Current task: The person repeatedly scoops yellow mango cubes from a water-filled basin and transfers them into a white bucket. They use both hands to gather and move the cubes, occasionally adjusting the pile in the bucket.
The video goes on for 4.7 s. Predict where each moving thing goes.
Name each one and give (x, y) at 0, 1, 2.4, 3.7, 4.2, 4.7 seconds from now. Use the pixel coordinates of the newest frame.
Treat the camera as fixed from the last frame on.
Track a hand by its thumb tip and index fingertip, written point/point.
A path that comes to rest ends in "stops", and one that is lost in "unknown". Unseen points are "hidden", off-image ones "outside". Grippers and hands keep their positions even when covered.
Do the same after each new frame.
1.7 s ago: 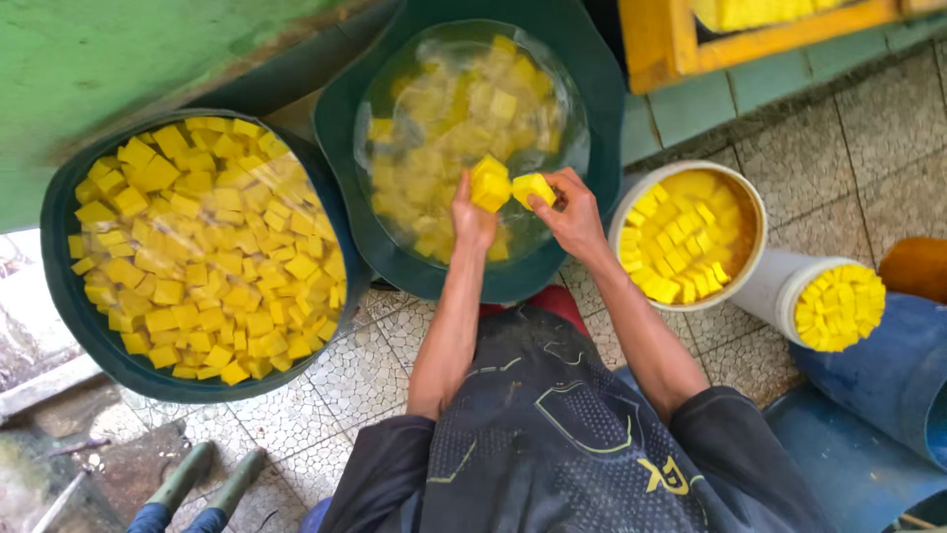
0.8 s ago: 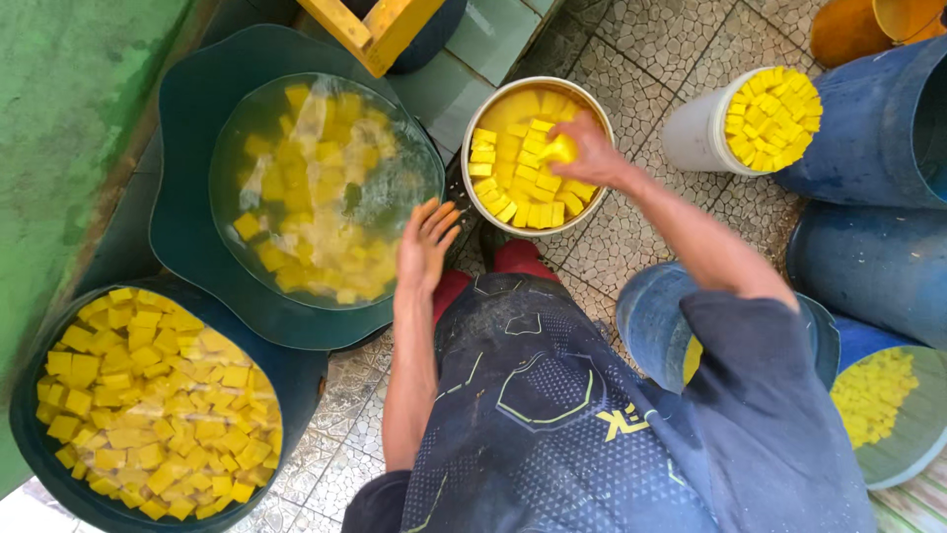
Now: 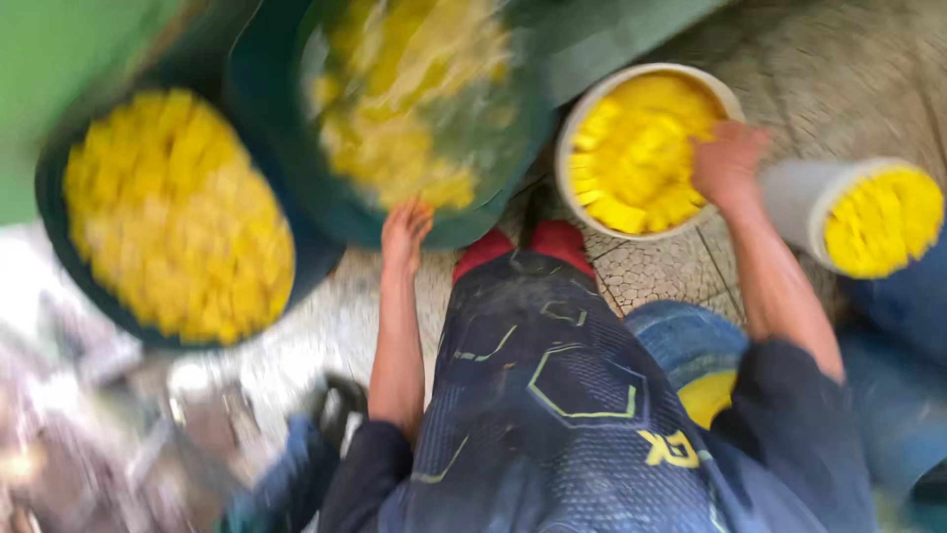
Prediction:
bunch of yellow mango cubes: hidden hidden (425, 172) (452, 143) (496, 128) (504, 139)
left hand: (408, 198)/(417, 192) (451, 181)/(456, 174) (403, 129)/(431, 137) (430, 128)/(435, 112) (442, 120)/(485, 91) (453, 120)/(494, 93)
right hand: (689, 157)/(689, 135) (463, 178)/(472, 169) (430, 135)/(443, 120) (494, 154)/(495, 130) (492, 173)/(510, 124) (495, 184)/(508, 145)

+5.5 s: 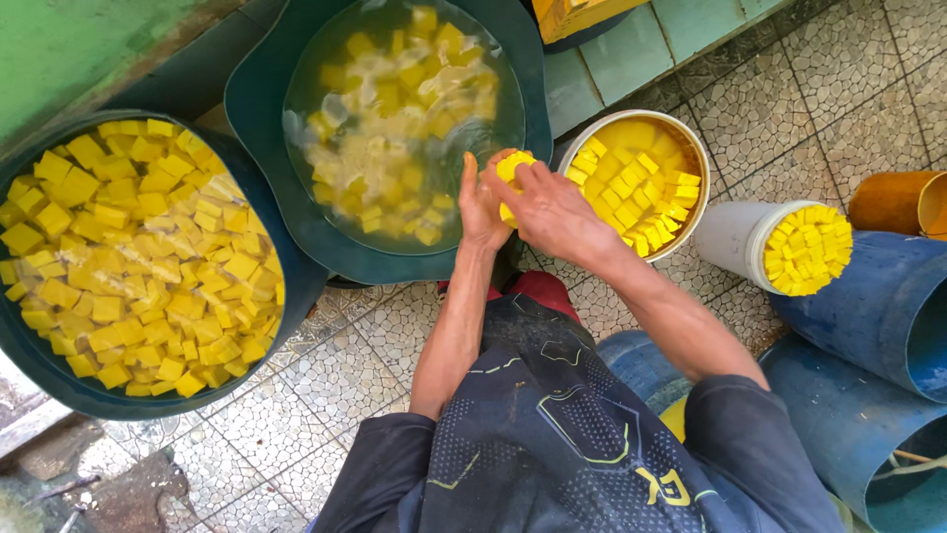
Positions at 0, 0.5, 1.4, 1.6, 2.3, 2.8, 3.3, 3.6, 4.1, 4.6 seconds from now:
bunch of yellow mango cubes: (513, 178) (520, 193) (623, 134) hidden hidden hidden hidden hidden hidden hidden
bunch of yellow mango cubes: hidden hidden hidden hidden hidden (411, 181) (466, 180) (543, 208) (649, 170) (655, 155)
left hand: (464, 158)/(511, 151) (478, 158)/(525, 141) (394, 224)/(402, 217) (364, 218)/(366, 214) (381, 214)/(378, 207) (386, 181)/(384, 159) (424, 154)/(466, 140) (524, 172)/(544, 161) (480, 227)/(487, 217) (412, 224)/(422, 216)
right hand: (524, 219)/(490, 175) (512, 193)/(558, 141) (607, 135)/(645, 113) (609, 125)/(640, 101) (416, 209)/(426, 197) (431, 186)/(437, 151) (457, 208)/(500, 139) (544, 198)/(548, 182) (671, 148)/(667, 171) (614, 169)/(647, 157)

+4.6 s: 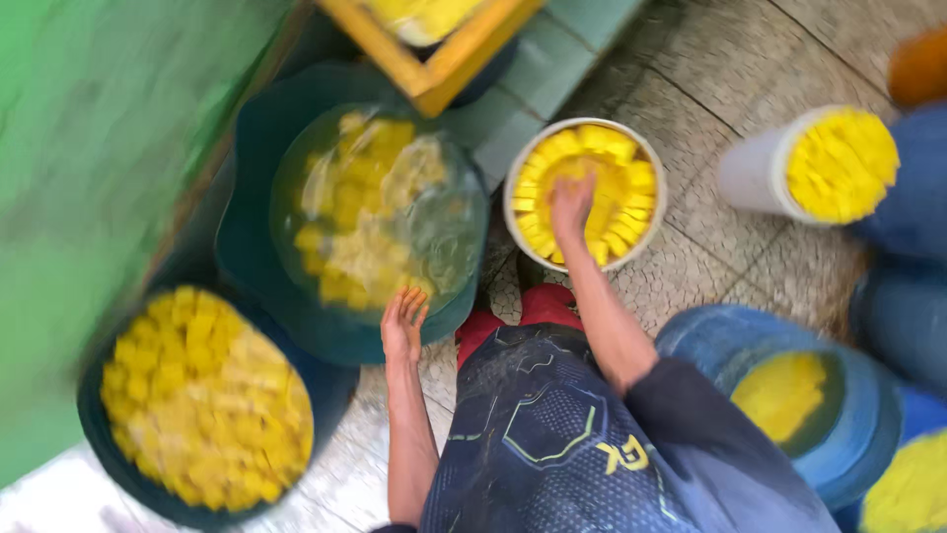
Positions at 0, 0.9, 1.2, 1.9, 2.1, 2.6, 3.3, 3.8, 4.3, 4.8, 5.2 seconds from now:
left hand: (395, 288)/(406, 275) (317, 234)/(302, 212) (313, 220)/(309, 211) (315, 213)/(328, 198) (310, 203)/(324, 193) (305, 195)/(322, 182) (331, 210)/(334, 196) (328, 224)/(346, 203) (333, 225)/(340, 204) (316, 234)/(334, 205) (318, 231)/(343, 200)
right hand: (561, 168)/(589, 143) (355, 195)/(358, 162) (349, 182)/(347, 136) (322, 195)/(325, 174) (305, 139)/(320, 114) (316, 186)/(305, 171) (380, 104)/(396, 100) (357, 212)/(349, 187) (374, 194)/(369, 155) (405, 156)/(420, 132) (368, 221)/(373, 201)

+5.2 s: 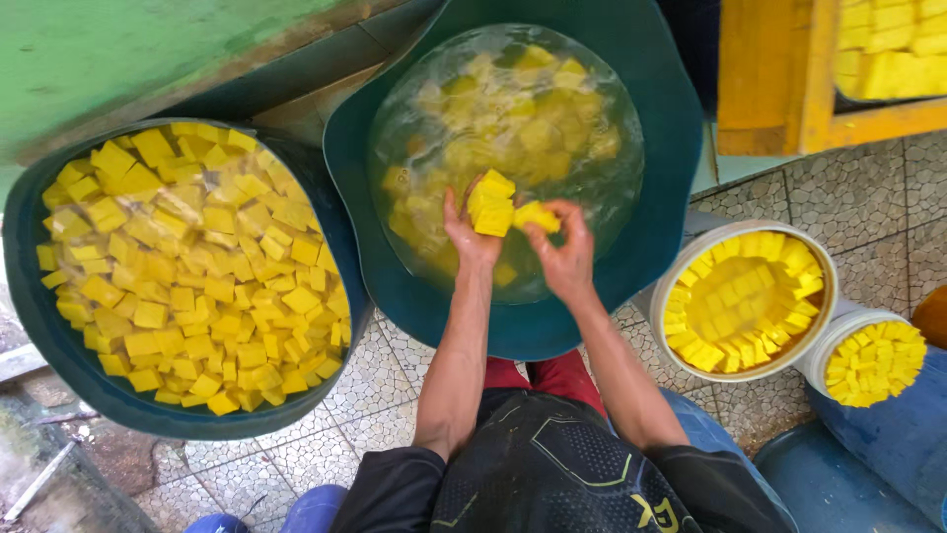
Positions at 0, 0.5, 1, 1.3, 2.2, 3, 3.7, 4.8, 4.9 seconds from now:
bunch of yellow mango cubes: (491, 204) (606, 265) (723, 286) hidden hidden hidden hidden hidden hidden
bunch of yellow mango cubes: hidden hidden hidden hidden hidden (474, 219) (474, 201) (466, 181) (463, 189)
left hand: (439, 177)/(484, 157) (593, 221)/(648, 209) (648, 286)/(649, 267) (485, 275)/(485, 261) (436, 197)/(429, 172) (460, 176)/(479, 178) (454, 168)/(484, 160) (449, 159)/(461, 149) (442, 158)/(464, 150)
right hand: (524, 220)/(542, 200) (589, 260)/(660, 226) (708, 273)/(761, 262) (677, 280)/(744, 241) (464, 202)/(484, 205) (521, 156)/(551, 112) (452, 210)/(465, 148) (465, 174)/(467, 142) (474, 148)/(485, 117)

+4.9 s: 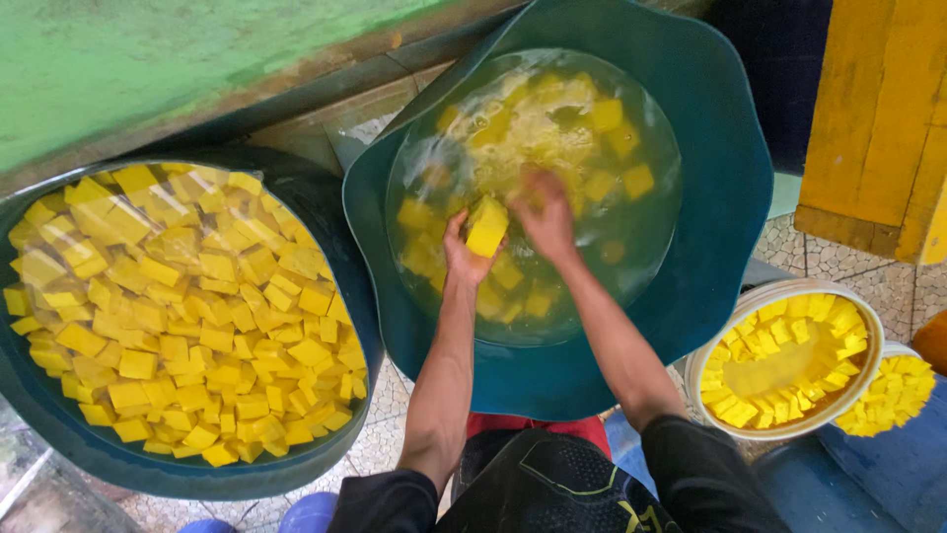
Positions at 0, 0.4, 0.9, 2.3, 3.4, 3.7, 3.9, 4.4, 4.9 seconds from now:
bunch of yellow mango cubes: (487, 227) (481, 239) (512, 267) (768, 378) hidden hidden hidden hidden hidden
bunch of yellow mango cubes: hidden hidden hidden hidden hidden (515, 270) (553, 280) (589, 327) (751, 366)
left hand: (465, 193)/(489, 184) (457, 216)/(478, 200) (461, 245)/(503, 223) (704, 371)/(701, 345) (484, 235)/(463, 207) (492, 237)/(487, 210) (500, 257)/(487, 234) (555, 299)/(583, 289) (643, 361)/(651, 330)
right hand: (504, 187)/(518, 153) (514, 129)/(538, 116) (598, 282)/(609, 258) (777, 365)/(809, 347) (494, 248)/(514, 217) (499, 264)/(518, 247) (538, 266)/(559, 255) (589, 347)/(618, 319) (751, 364)/(769, 340)

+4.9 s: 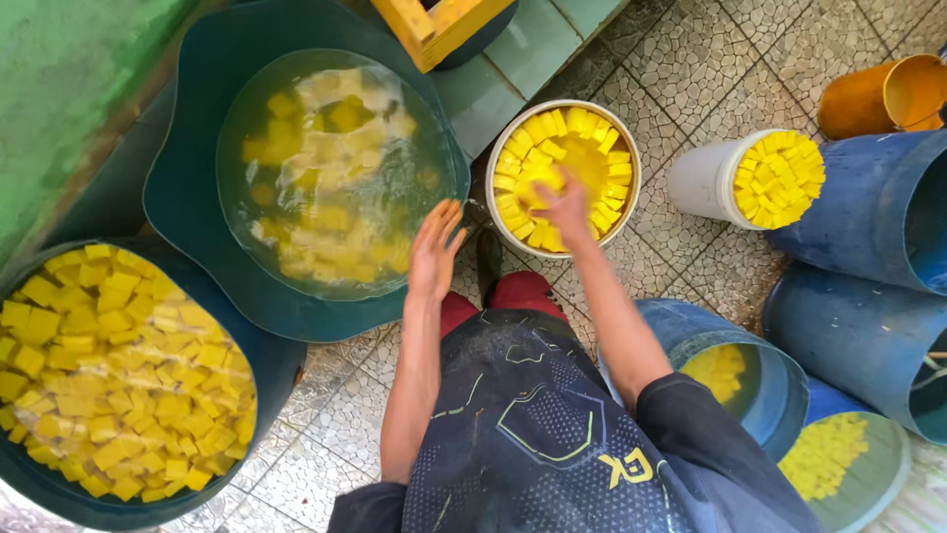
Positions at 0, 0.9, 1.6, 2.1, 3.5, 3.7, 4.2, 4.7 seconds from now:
bunch of yellow mango cubes: hidden hidden hidden (430, 217) (585, 158) (578, 153) (574, 163) hidden
yellow mango cube: hidden hidden hidden (323, 245) hidden hidden (504, 243) (351, 280)
left hand: (433, 218)/(445, 199) (319, 263)/(325, 258) (326, 213)/(326, 204) (325, 229)/(310, 222) (559, 200)/(573, 162) (559, 198)/(573, 160) (515, 229)/(520, 213) (334, 269)/(342, 263)
right hand: (530, 181)/(547, 160) (472, 169)/(467, 150) (327, 216)/(321, 194) (433, 215)/(427, 200) (590, 169)/(594, 139) (583, 167)/(587, 131) (581, 139)/(573, 135) (392, 209)/(388, 197)

